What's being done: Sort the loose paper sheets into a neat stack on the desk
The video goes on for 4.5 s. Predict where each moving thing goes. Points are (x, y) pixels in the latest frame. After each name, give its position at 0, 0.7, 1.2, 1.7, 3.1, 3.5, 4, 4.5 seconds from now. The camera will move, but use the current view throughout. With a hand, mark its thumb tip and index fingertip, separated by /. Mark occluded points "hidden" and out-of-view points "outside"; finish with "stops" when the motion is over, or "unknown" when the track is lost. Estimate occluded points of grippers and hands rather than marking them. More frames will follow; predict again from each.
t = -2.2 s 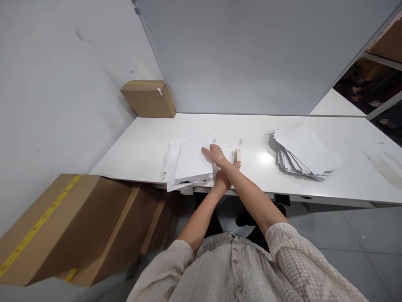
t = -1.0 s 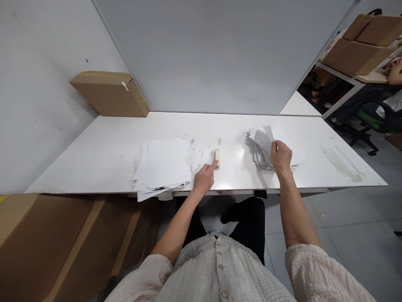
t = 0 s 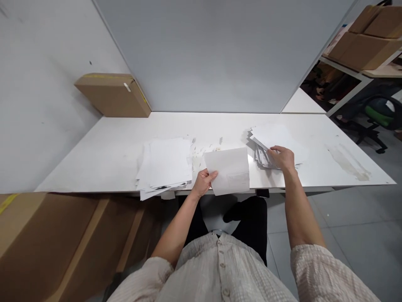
white paper sheet: (228, 170) (228, 171) (213, 171) hidden hidden hidden hidden hidden
white paper sheet: (271, 141) (271, 142) (238, 171) (227, 173) (238, 191) (240, 197) (238, 192) (239, 189)
right hand: (270, 150)/(270, 150) (278, 144)/(275, 146) (258, 162)/(256, 167) (244, 168)/(245, 169) (249, 187)/(249, 186) (249, 193)/(248, 193) (247, 189)/(247, 189) (247, 187)/(246, 187)

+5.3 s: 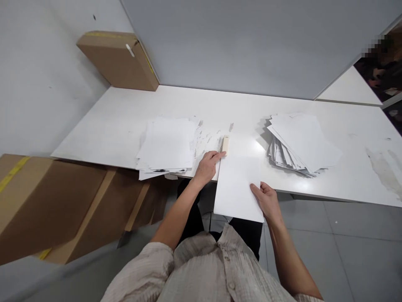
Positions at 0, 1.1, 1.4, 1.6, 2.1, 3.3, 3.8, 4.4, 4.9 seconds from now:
white paper sheet: (241, 186) (241, 184) (182, 144) (168, 144) stops
paper sheet with small scribbles: hidden hidden hidden (297, 143) (294, 136) (241, 194) (238, 197) (229, 193) (204, 175)
paper sheet with oval stamp: hidden hidden hidden hidden hidden (304, 157) (298, 140) (292, 156) (228, 194)
right hand: (252, 185)/(250, 184) (255, 184)/(254, 179) (196, 141)/(198, 144) (192, 140)/(197, 140) (288, 144)/(297, 139) (270, 212)/(264, 212) (291, 148)/(292, 147) (319, 179)/(308, 176) (253, 186)/(251, 188)

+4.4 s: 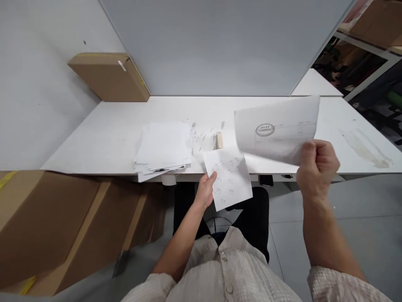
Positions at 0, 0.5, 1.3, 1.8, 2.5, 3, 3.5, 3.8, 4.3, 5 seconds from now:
paper sheet with small scribbles: (229, 177) (204, 165) (219, 176) hidden hidden hidden hidden hidden hidden hidden
paper sheet with oval stamp: (276, 130) (229, 179) (265, 172) (225, 172) (227, 143) (224, 139) (223, 143) (221, 142) (227, 155) (235, 172)
left hand: (218, 172)/(221, 169) (211, 172)/(217, 170) (209, 170)/(215, 169) (206, 171)/(214, 169) (208, 149)/(207, 145) (206, 147)/(205, 155) (206, 146)/(205, 153) (203, 145)/(200, 155) (213, 153)/(209, 144) (213, 161)/(214, 161)
right hand: (302, 145)/(294, 146) (250, 171)/(248, 175) (277, 181)/(278, 181) (211, 188)/(213, 187) (243, 145)/(241, 140) (237, 148)/(236, 144) (236, 149)/(235, 144) (237, 152)/(235, 151) (254, 152)/(250, 153) (251, 178)/(249, 172)

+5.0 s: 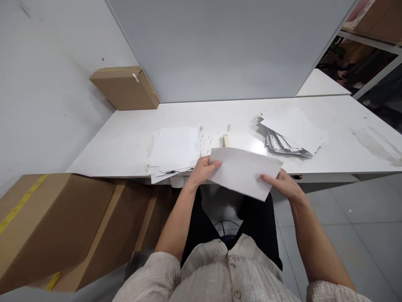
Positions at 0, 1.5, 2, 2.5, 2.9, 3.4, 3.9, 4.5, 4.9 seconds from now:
paper sheet with oval stamp: (244, 172) (250, 174) (264, 178) (210, 160) (175, 149) stops
paper sheet with dense handwriting: hidden hidden hidden hidden (279, 126) (286, 123) (278, 130) (241, 168) (240, 177)
white paper sheet: hidden hidden hidden hidden hidden hidden hidden (274, 168) (299, 158)
left hand: (222, 161)/(222, 162) (217, 157)/(228, 147) (217, 156)/(222, 142) (218, 158)/(222, 144) (218, 155)/(220, 142) (219, 154)/(221, 143) (220, 154)/(220, 142) (222, 162)/(225, 159) (221, 161)/(221, 157)
right hand: (260, 177)/(257, 172) (251, 185)/(251, 187) (259, 193)/(261, 204) unknown

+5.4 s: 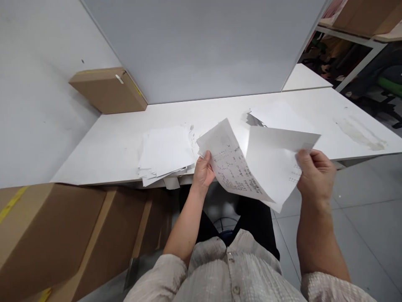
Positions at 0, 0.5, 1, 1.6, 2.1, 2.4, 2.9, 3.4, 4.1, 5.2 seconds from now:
paper sheet with dense handwriting: (231, 164) (234, 159) (236, 156) (253, 150) (279, 115) (282, 122) stops
printed paper sheet: hidden hidden hidden (278, 217) (327, 188) (301, 178) (226, 212) (208, 208) (222, 197) hidden
white paper sheet: (278, 161) (257, 180) (258, 177) (332, 205) (327, 217) (286, 206) (271, 207) (271, 217) (279, 206) (232, 170)
left hand: (210, 150)/(211, 145) (214, 149)/(213, 146) (211, 146)/(212, 145) (241, 135)/(236, 135) (268, 108)/(260, 102) (293, 177)/(299, 163) (230, 186)/(231, 187) (203, 190)/(201, 195) (210, 186)/(212, 191) (212, 172)/(214, 175)
right hand: (298, 151)/(297, 154) (268, 160)/(261, 150) (288, 172)/(270, 168) (392, 220)/(388, 218) (373, 202)/(366, 203) (315, 187)/(309, 190) (262, 180)/(261, 181) (263, 189)/(273, 193) (259, 176)/(258, 181) (247, 173)/(248, 160)

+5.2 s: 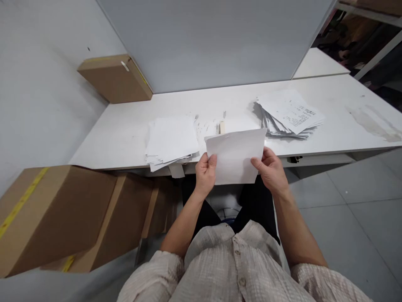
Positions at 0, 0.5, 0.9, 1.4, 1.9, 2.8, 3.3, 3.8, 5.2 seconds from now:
white paper sheet: (236, 156) (233, 132) (229, 117) (241, 143) (237, 136) (247, 173) (243, 161) (243, 156) (178, 122)
left hand: (216, 157)/(218, 160) (216, 129)/(217, 133) (209, 126)/(210, 126) (222, 143)/(220, 135) (215, 140)/(216, 139) (226, 152)/(222, 160) (219, 143)/(221, 144) (220, 138)/(221, 138) (219, 138)/(219, 133)
right hand: (251, 159)/(252, 147) (243, 133)/(241, 127) (252, 139)/(250, 133) (257, 139)/(255, 139) (263, 137)/(264, 134) (256, 169)/(254, 161) (252, 157)/(249, 152) (250, 153)/(249, 148) (195, 120)/(192, 111)

